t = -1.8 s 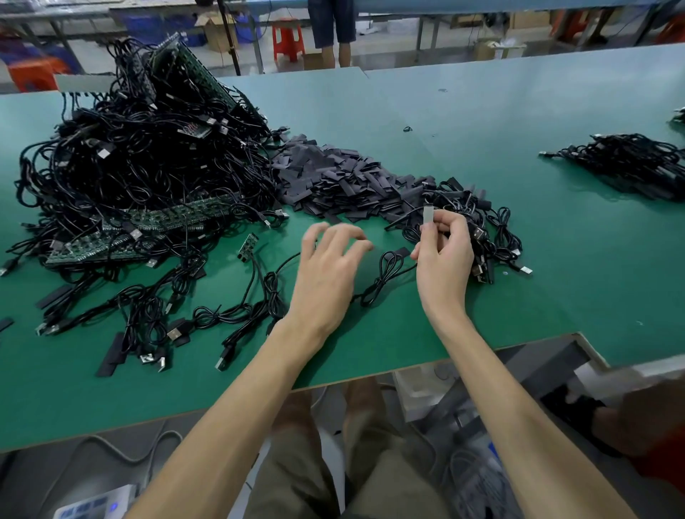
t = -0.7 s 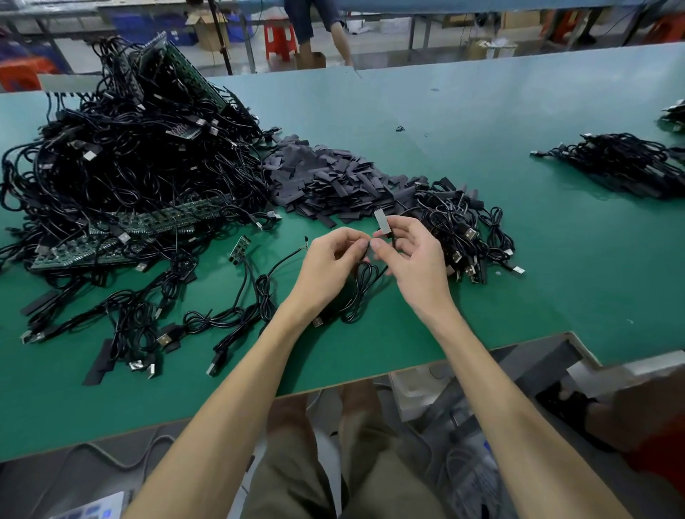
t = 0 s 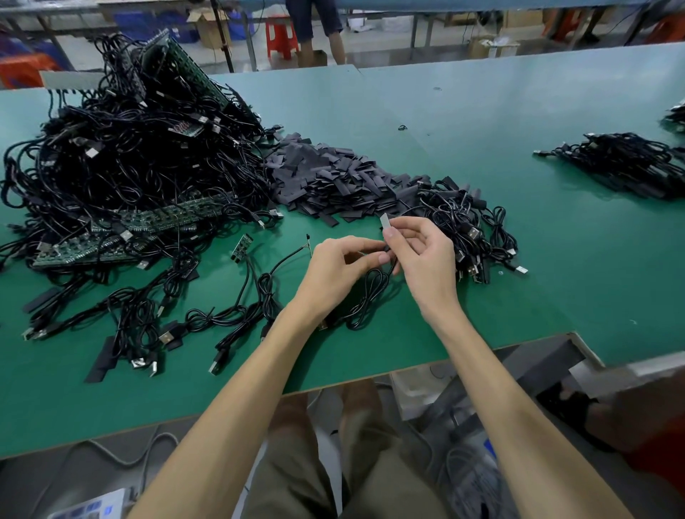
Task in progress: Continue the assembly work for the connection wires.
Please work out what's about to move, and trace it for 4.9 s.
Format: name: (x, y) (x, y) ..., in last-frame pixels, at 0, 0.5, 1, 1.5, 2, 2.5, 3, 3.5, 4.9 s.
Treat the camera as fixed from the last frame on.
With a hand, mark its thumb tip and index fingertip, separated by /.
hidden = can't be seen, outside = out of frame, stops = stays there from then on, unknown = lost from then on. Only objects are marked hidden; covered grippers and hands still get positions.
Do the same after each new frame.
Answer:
coiled black USB cable: (369, 294) (371, 299) (378, 305) (379, 306) (379, 308) (377, 309) (379, 308) (376, 307) (363, 322)
flat black sleeve casing: (377, 251) (368, 240) (364, 240) (362, 238) (359, 240) (357, 240) (358, 242) (362, 241) (356, 249)
left hand: (384, 255)/(386, 246) (366, 249)/(369, 241) (360, 247)/(366, 236) (346, 245)/(358, 234) (339, 247)/(359, 234) (337, 248)/(356, 234) (341, 250)/(358, 238) (356, 247)/(364, 233) (354, 231)/(357, 241)
right hand: (387, 231)/(391, 225) (392, 228)/(391, 227) (393, 229)/(384, 237) (389, 233)/(383, 241) (387, 235)/(380, 245) (384, 233)/(375, 242) (385, 232)/(376, 247) (380, 235)/(382, 238) (360, 263)/(365, 257)

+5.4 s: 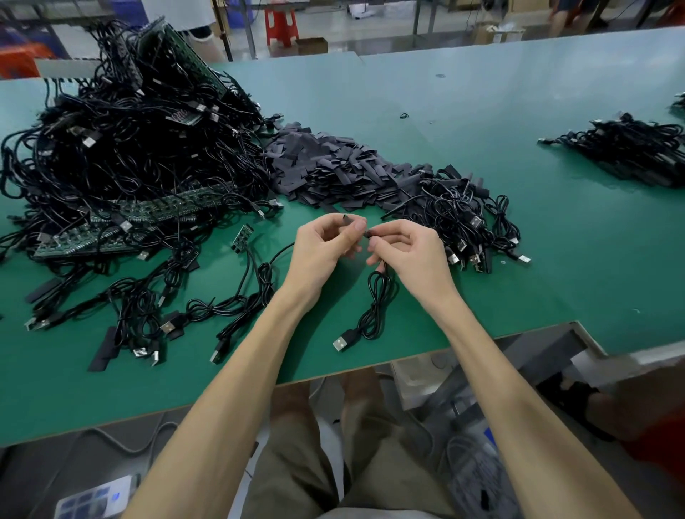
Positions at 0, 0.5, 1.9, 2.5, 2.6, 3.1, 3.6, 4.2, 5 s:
coiled black USB cable: (376, 306) (381, 307) (389, 308) (400, 308) stops
left hand: (360, 225)/(361, 228) (362, 230)/(365, 227) (363, 227)/(365, 227) (360, 229)/(362, 226) (361, 228)/(360, 228) (361, 233)/(367, 228) (355, 220)/(362, 210) (356, 222)/(359, 216) (362, 227)/(362, 220)
right hand: (371, 243)/(371, 237) (369, 245)/(373, 237) (372, 244)/(380, 244) (371, 244)/(378, 244) (371, 245)/(379, 246) (372, 246)/(380, 246) (372, 243)/(379, 243) (370, 243)/(375, 241) (373, 240)/(392, 236)

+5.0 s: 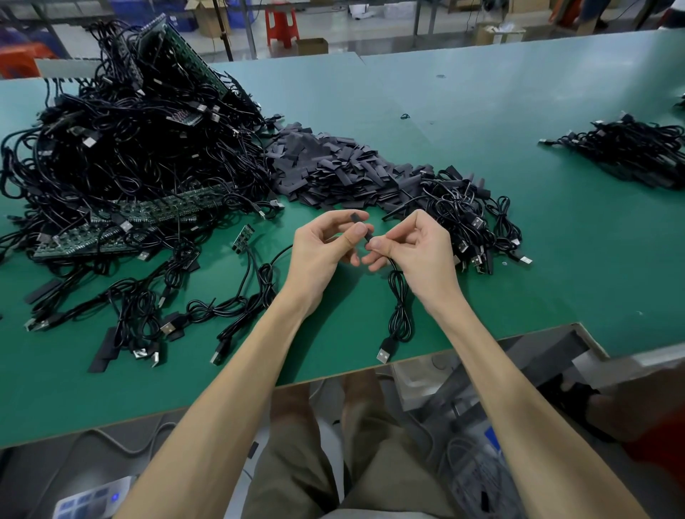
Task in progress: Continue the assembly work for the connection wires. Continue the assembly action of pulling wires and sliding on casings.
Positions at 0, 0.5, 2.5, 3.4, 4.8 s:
coiled black USB cable: (401, 309) (398, 308) (429, 206) hidden hidden
flat black sleeve casing: (362, 227) (362, 231) (414, 182) hidden hidden
coiled black USB cable: (268, 284) (268, 284) (268, 284) (279, 259) (364, 301)
left hand: (362, 228)/(362, 221) (349, 218)/(360, 219) (405, 205)/(417, 195) (280, 246)/(276, 247) (355, 249)/(353, 256)
right hand: (373, 242)/(392, 237) (367, 245)/(379, 235) (386, 244)/(378, 234) (380, 238)/(378, 232) (373, 233)/(371, 230)

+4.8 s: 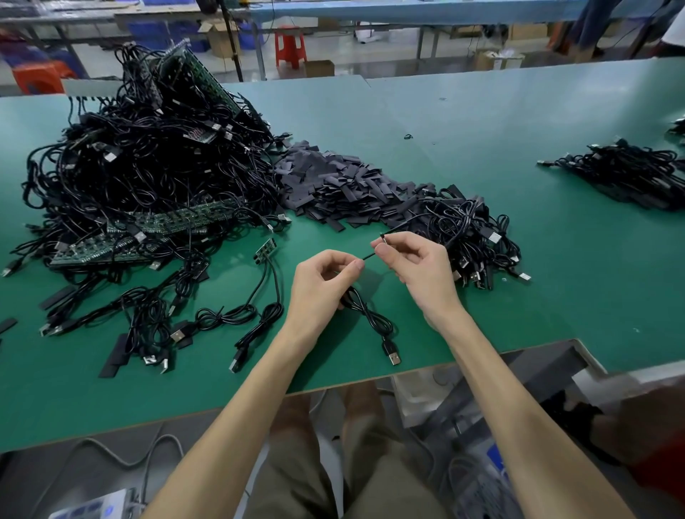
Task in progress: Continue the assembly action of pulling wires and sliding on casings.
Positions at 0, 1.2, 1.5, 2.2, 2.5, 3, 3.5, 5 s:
coiled black USB cable: (369, 312) (330, 337) (352, 328) (367, 321) (366, 322) (367, 322) (365, 327) (370, 325)
flat black sleeve casing: (335, 225) (335, 225) (337, 225) (337, 242) (345, 264) (348, 257) (363, 260) (351, 262)
left hand: (360, 262)/(358, 269) (363, 264)/(364, 270) (334, 237)/(337, 222) (338, 258)/(340, 254) (342, 262)/(332, 263) (341, 250)/(337, 256) (362, 267)/(357, 258) (340, 271)/(351, 251)
right hand: (378, 248)/(376, 245) (374, 253)/(375, 258) (385, 246)/(384, 253) (385, 244)/(372, 253) (381, 247)/(368, 256) (372, 255)/(363, 261) (373, 256)/(371, 269) (365, 261)/(358, 268)

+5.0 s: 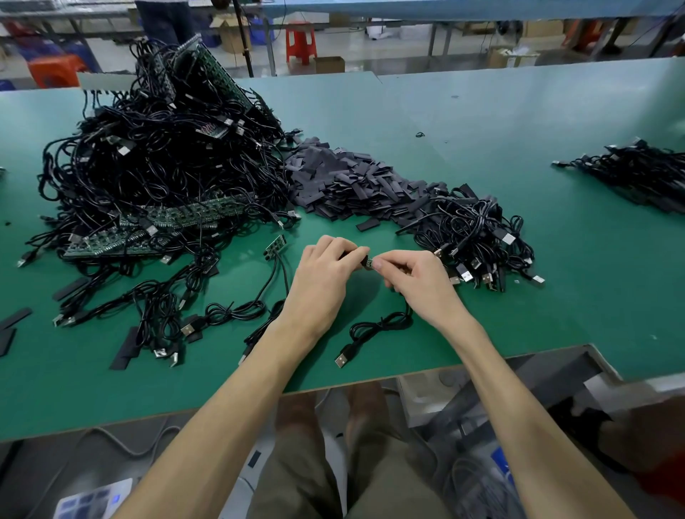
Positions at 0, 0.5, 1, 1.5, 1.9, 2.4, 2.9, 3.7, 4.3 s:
left hand: (349, 270)/(362, 250) (359, 271)/(368, 246) (352, 271)/(362, 253) (356, 272)/(368, 255) (351, 269)/(367, 260) (360, 266)/(365, 247) (358, 265)/(361, 253) (353, 258)/(348, 249) (360, 264)/(357, 255)
right hand: (376, 261)/(369, 268) (377, 259)/(377, 258) (378, 262)/(375, 260) (377, 265)/(381, 264) (376, 269)/(381, 265) (378, 265)/(383, 262) (382, 266)/(385, 263) (372, 267)/(375, 261) (377, 270)/(379, 268)

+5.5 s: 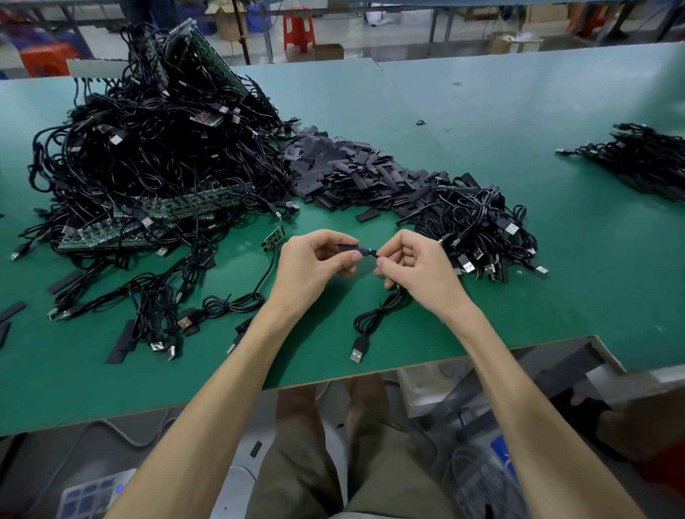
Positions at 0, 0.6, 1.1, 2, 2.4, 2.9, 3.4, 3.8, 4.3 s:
coiled black USB cable: (382, 310) (382, 312) (381, 312) (378, 298) (373, 288) (363, 253) (458, 209) (457, 213) hidden
flat black sleeve casing: (352, 249) (357, 253) (362, 254) (381, 225) (381, 217) (371, 215) hidden hidden hidden
left hand: (358, 257)/(354, 247) (361, 261)/(358, 250) (359, 252)/(359, 248) (356, 243)/(354, 241) (393, 289)/(383, 279) (370, 251)/(374, 249) (474, 211)/(462, 196) (431, 211)/(434, 209) (299, 230)/(297, 217)
right hand: (381, 264)/(386, 261) (379, 266)/(382, 263) (381, 264)/(384, 261) (394, 245)/(403, 233) (391, 237)/(396, 226) (393, 242)/(394, 231) (389, 266)/(385, 268) (391, 273)/(388, 268) (383, 253)/(382, 242)

